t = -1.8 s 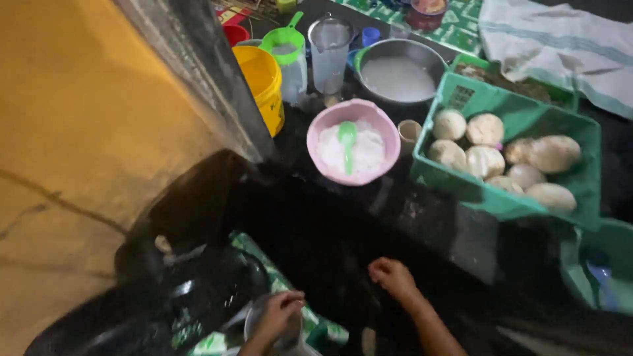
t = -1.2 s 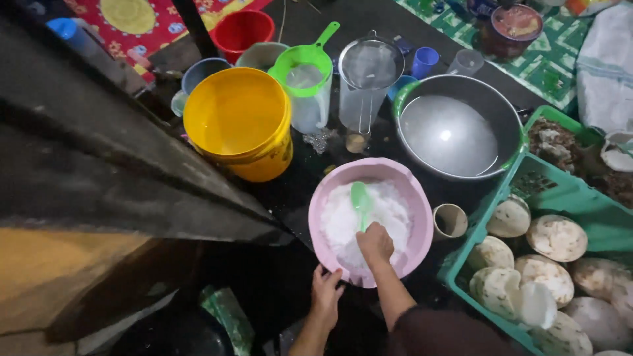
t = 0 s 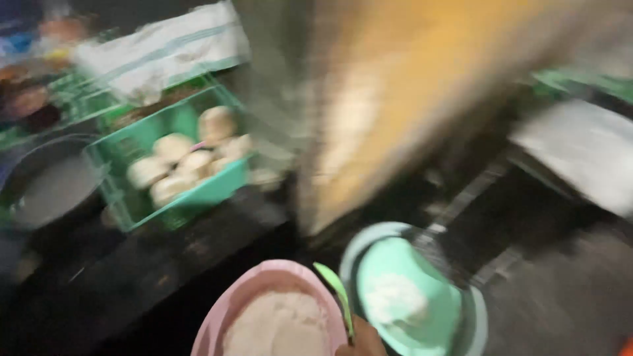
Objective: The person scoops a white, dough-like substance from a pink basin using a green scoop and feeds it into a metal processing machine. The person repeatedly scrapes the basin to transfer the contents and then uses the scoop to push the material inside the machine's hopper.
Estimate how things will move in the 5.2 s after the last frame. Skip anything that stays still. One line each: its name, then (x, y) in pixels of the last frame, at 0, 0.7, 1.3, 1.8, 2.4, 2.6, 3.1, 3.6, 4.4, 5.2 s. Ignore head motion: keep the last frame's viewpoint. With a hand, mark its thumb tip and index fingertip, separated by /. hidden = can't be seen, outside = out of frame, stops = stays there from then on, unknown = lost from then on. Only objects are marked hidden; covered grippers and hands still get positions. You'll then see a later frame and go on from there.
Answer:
pink plastic basin: (272, 326) outside outside outside outside outside outside outside outside outside
green plastic scoop: (337, 291) outside outside outside outside outside outside outside outside outside
white dough-like substance: (275, 327) outside outside outside outside outside outside outside outside outside
right hand: (341, 346)/(341, 323) outside outside outside outside outside outside outside outside outside

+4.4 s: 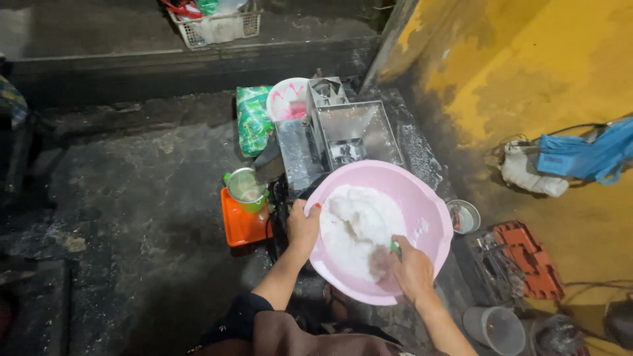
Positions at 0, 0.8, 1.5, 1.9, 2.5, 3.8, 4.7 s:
pink plastic basin: (378, 232) (382, 232) (372, 236) (370, 238) (376, 236) (374, 238) (366, 237)
green plastic scoop: (394, 247) (399, 222) (381, 156) (360, 217) (396, 226) (380, 235) (383, 144)
white dough-like substance: (358, 229) (369, 234) (362, 236) (358, 243) (365, 239) (359, 238) (358, 239)
left hand: (316, 206)/(311, 209) (321, 202)/(315, 207) (323, 196)/(314, 198) (326, 193)/(317, 192) (323, 194)/(315, 197) (318, 199)/(312, 202) (312, 203)/(306, 205)
right hand: (393, 256)/(392, 238) (411, 228)/(403, 216) (403, 179)/(399, 169) (399, 217)/(397, 218) (407, 236)/(391, 224) (387, 242)/(378, 230) (398, 168)/(398, 156)

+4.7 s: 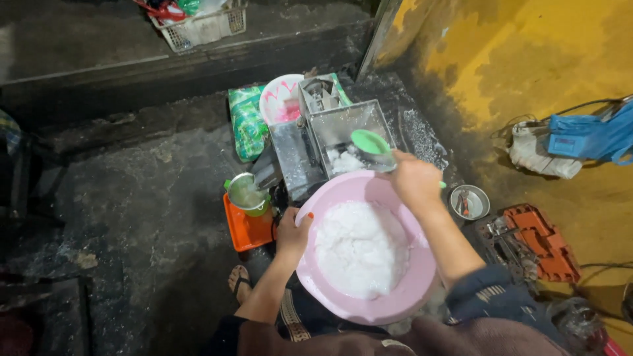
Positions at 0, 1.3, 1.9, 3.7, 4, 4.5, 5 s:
pink plastic basin: (368, 247) (364, 248) (370, 249) (370, 234) (374, 243) stops
green plastic scoop: (379, 147) (380, 159) (394, 237) (369, 271) (392, 235) (376, 218) (390, 234)
white dough-like substance: (360, 249) (356, 251) (353, 251) (354, 237) (356, 245) stops
left hand: (310, 216)/(304, 217) (310, 212)/(303, 214) (310, 211)/(304, 211) (313, 209)/(307, 211) (316, 210)/(310, 212) stops
right hand: (396, 173)/(396, 159) (384, 178)/(381, 161) (405, 254)/(401, 245) (371, 262)/(368, 257) (391, 248)/(395, 228) (385, 238)/(383, 227) (409, 251)/(393, 231)

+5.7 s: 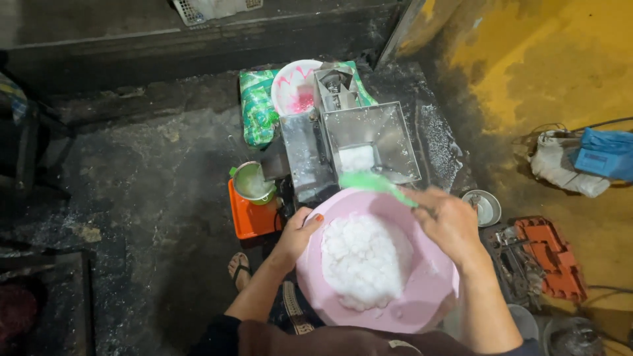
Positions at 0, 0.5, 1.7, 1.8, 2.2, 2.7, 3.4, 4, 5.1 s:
green plastic scoop: (381, 185) (408, 233) (404, 170) (380, 157) (395, 209) (393, 235) (397, 242) (383, 306) (367, 259)
right hand: (414, 215)/(399, 199) (441, 252)/(421, 233) (412, 190)/(407, 167) (402, 192)/(393, 165) (429, 238)/(415, 223) (447, 261)/(437, 269) (433, 269)/(410, 246) (376, 312)/(378, 313) (381, 269)/(383, 267)

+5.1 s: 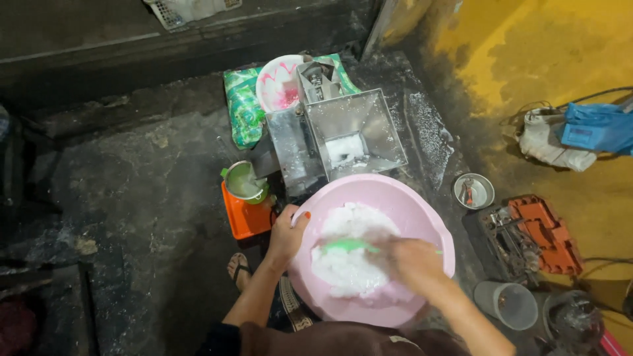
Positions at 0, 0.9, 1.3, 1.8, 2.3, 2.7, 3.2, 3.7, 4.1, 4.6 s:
green plastic scoop: (356, 245) (388, 239) (373, 138) (352, 159) (349, 152) (400, 223) (382, 252) (399, 175) (380, 139) (383, 281)
right hand: (369, 254)/(373, 252) (405, 255)/(390, 239) (404, 169)/(386, 146) (376, 158)/(374, 165) (372, 165)/(377, 170) (435, 234)/(411, 218) (393, 256)/(381, 245) (407, 191)/(398, 170) (401, 172)/(396, 148) (377, 290)/(374, 273)

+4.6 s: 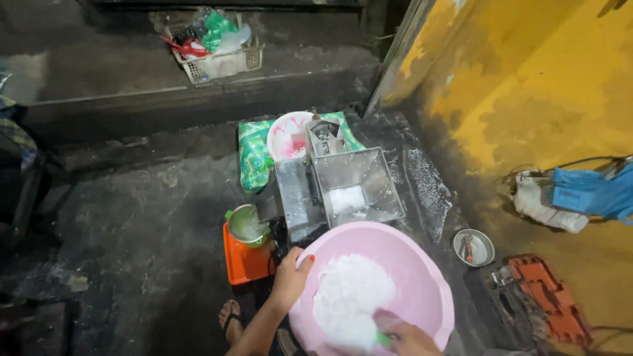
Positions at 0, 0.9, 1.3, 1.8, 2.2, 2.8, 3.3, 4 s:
pink plastic basin: (371, 297) (362, 286) (368, 289) (371, 294) (371, 302) (369, 305) (363, 298) (382, 300)
green plastic scoop: (381, 338) (359, 197) (387, 268) (375, 294) (400, 219) (384, 271) (388, 267) (403, 306)
left hand: (310, 258)/(306, 259) (313, 256)/(309, 258) (313, 255)/(310, 257) (312, 254)/(309, 253) (312, 256)/(307, 259) (316, 250)/(314, 250) (312, 253)/(307, 253) (322, 253)/(313, 246)
right hand: (375, 347)/(372, 328) (384, 215)/(374, 202) (416, 277)/(407, 265) (390, 306)/(380, 291) (413, 241)/(403, 218) (419, 288)/(410, 279) (407, 252)/(409, 242) outside

